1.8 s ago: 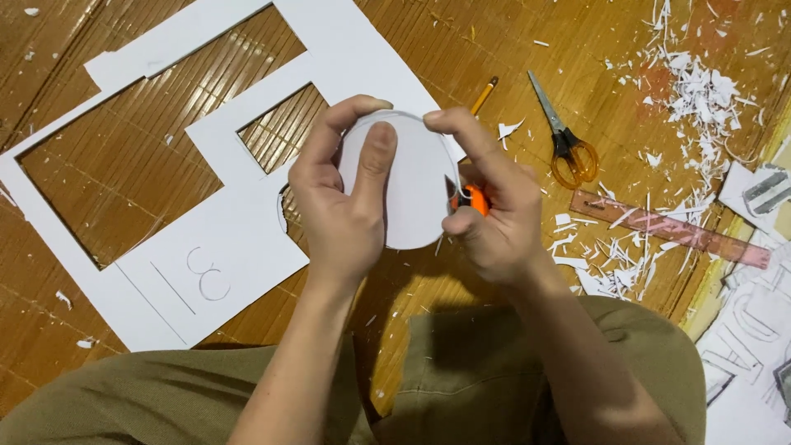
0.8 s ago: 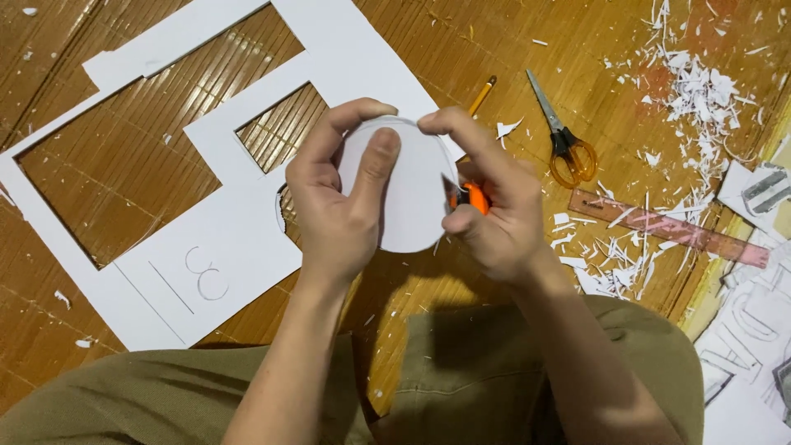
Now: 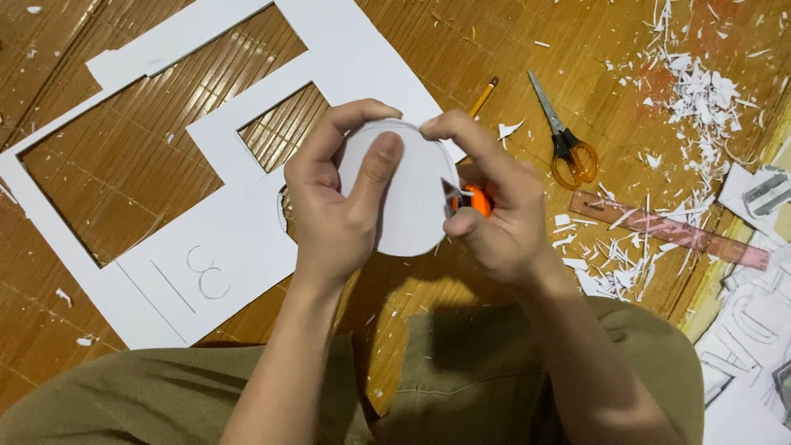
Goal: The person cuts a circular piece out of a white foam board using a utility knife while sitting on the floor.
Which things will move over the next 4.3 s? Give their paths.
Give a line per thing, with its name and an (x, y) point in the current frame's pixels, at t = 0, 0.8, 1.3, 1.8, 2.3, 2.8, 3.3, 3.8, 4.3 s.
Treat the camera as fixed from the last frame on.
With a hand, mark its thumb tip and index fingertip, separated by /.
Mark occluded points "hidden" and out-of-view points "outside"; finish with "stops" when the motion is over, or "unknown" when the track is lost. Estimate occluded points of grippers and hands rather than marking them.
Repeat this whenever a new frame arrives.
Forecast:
white foam board disc: (397, 188) (401, 196) (395, 202) (393, 205) (395, 209) (400, 222) (395, 220) (399, 227) (396, 203)
left hand: (395, 140)/(391, 116) (408, 154)/(401, 125) (408, 159)/(401, 131) (405, 162)/(399, 135) (411, 169)/(405, 142) (425, 187)/(418, 156) (417, 187)/(412, 159) (422, 196)/(420, 163) (395, 185)/(367, 119)
right hand: (451, 231)/(429, 126) (451, 226)/(439, 140) (454, 238)/(415, 130) (449, 240)/(416, 138) (449, 235)/(424, 155) (450, 231)/(432, 169) (445, 239)/(424, 168) (449, 229)/(429, 176) (511, 186)/(420, 137)

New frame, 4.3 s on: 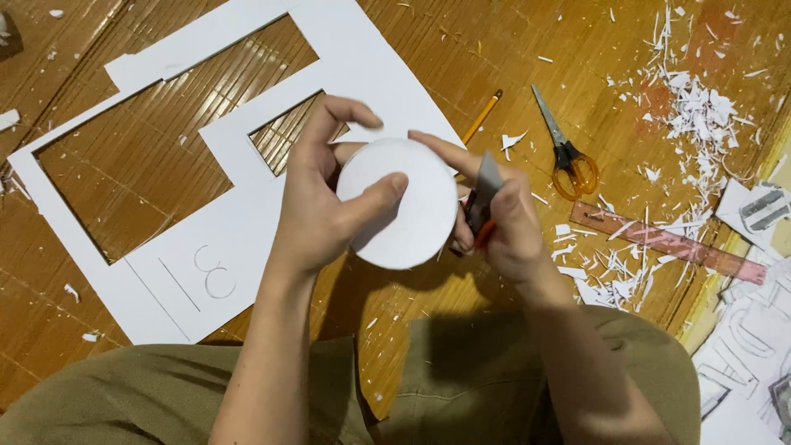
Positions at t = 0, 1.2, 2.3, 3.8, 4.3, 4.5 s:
white foam board disc: (399, 204) (393, 181) (377, 180) (395, 188) stops
orange and black utility knife: (481, 204) (453, 203) stops
left hand: (398, 186)/(372, 122) (357, 112)/(383, 142) (341, 112)/(374, 140) (370, 116)/(395, 148) (364, 114)/(390, 143) (361, 115)/(387, 142)
right hand: (512, 188)/(423, 140) (416, 212)/(426, 125) (411, 218)/(416, 136) (424, 212)/(434, 151) (416, 217)/(432, 152) (417, 218)/(430, 140)

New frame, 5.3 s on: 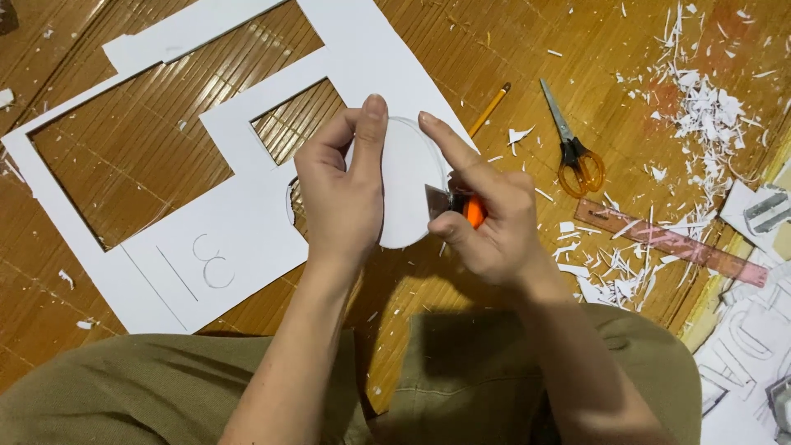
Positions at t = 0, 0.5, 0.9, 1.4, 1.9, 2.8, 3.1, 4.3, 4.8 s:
white foam board disc: (397, 183) (392, 180) (415, 189) (401, 183) (395, 179) (412, 195) (407, 198) (417, 202) (398, 169)
orange and black utility knife: (463, 206) (460, 206) (478, 194) (466, 200) (461, 199) (475, 191) (473, 194) (499, 180) (484, 173)
left hand: (375, 107)/(399, 145) (369, 104)/(391, 135) (401, 113)/(419, 144) (378, 108)/(402, 139) (374, 103)/(398, 133) (407, 119)/(419, 147) (406, 122)/(417, 139) (409, 125)/(435, 127) (372, 114)/(388, 131)
right hand: (430, 224)/(426, 118) (430, 226)/(423, 112) (451, 199)/(447, 131) (432, 210)/(434, 129) (425, 207)/(429, 123) (450, 199)/(445, 143) (447, 197)/(430, 134) (547, 153)/(458, 134) (443, 160)/(447, 157)

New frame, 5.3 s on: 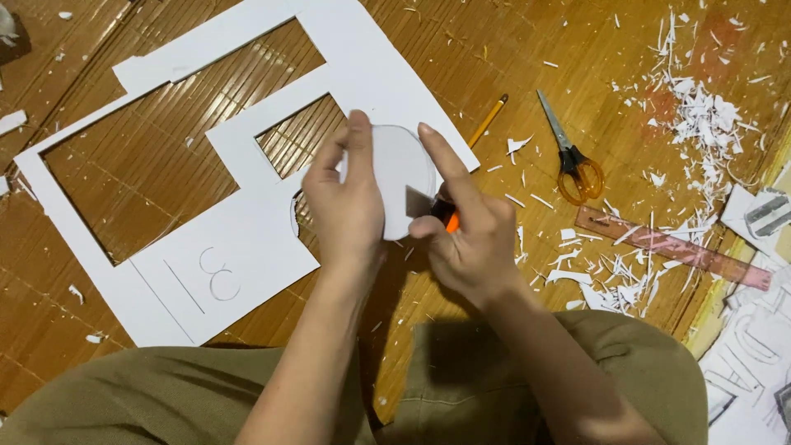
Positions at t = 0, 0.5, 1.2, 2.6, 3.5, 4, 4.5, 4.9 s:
white foam board disc: (391, 182) (363, 193) (391, 231) (380, 186) (394, 197) (393, 201) (388, 204) (396, 208)
orange and black utility knife: (445, 210) (507, 186) (561, 155) (426, 211) stops
left hand: (356, 121)/(377, 137) (399, 143)/(397, 182) (442, 141)/(526, 186) (335, 108)/(369, 167) (365, 110)/(377, 181) (368, 111)/(380, 182) (366, 112)/(373, 184) (379, 115)/(388, 184)
right hand: (410, 244)/(424, 131) (589, 163)/(472, 94) (651, 123)/(535, 70) (441, 207)/(411, 137) (463, 188)/(411, 146) (459, 189)/(412, 153) (451, 198)/(405, 156) (455, 194)/(418, 163)

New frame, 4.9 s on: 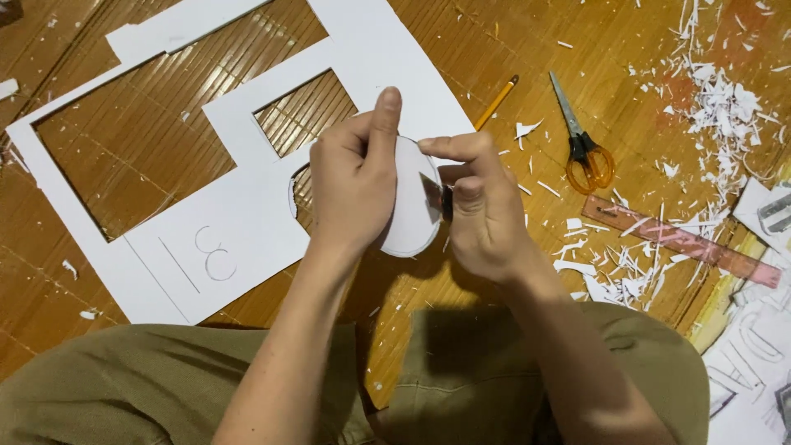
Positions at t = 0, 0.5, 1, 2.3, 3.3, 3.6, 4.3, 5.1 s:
white foam board disc: (405, 197) (407, 199) (395, 195) (410, 205) (406, 209) (405, 209) (407, 211) (393, 165)
orange and black utility knife: (444, 200) (447, 208) (439, 204) (450, 198) (445, 206) (446, 207) (452, 194) (463, 191)
left hand: (391, 100)/(398, 173) (398, 99)/(401, 172) (383, 90)/(382, 174) (401, 102)/(399, 182) (395, 103)/(390, 185) (393, 102)/(391, 184) (382, 100)/(393, 178) (392, 115)/(379, 74)
right hand: (469, 183)/(429, 151) (469, 188)/(414, 132) (454, 185)/(403, 128) (469, 182)/(417, 151) (465, 180)/(413, 160) (461, 177)/(414, 163) (474, 170)/(421, 146) (505, 147)/(429, 126)

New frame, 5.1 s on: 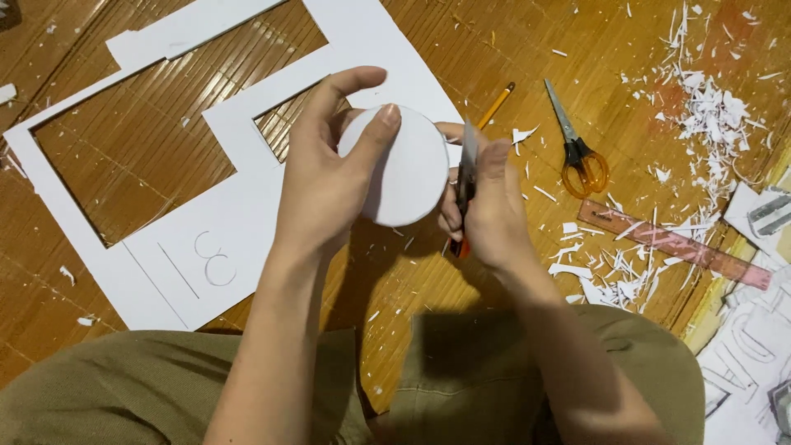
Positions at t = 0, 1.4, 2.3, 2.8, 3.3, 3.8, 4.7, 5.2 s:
white foam board disc: (394, 166) (404, 188) (399, 195) (422, 199) (415, 197) (417, 201) (416, 206) (406, 197)
orange and black utility knife: (465, 192) (458, 197) (453, 209) (472, 196) (466, 200) (469, 198) (467, 203) (536, 175)
left hand: (394, 116)/(381, 74) (401, 98)/(404, 156) (394, 102)/(394, 162) (419, 109)/(418, 164) (411, 107)/(409, 166) (415, 113)/(414, 169) (417, 115)/(421, 169) (385, 103)/(407, 154)
right hand: (507, 148)/(430, 127) (487, 183)/(427, 125) (480, 189)/(418, 133) (502, 184)/(440, 144) (493, 181)/(432, 139) (500, 182)/(432, 145) (500, 184)/(431, 150) (637, 142)/(493, 114)

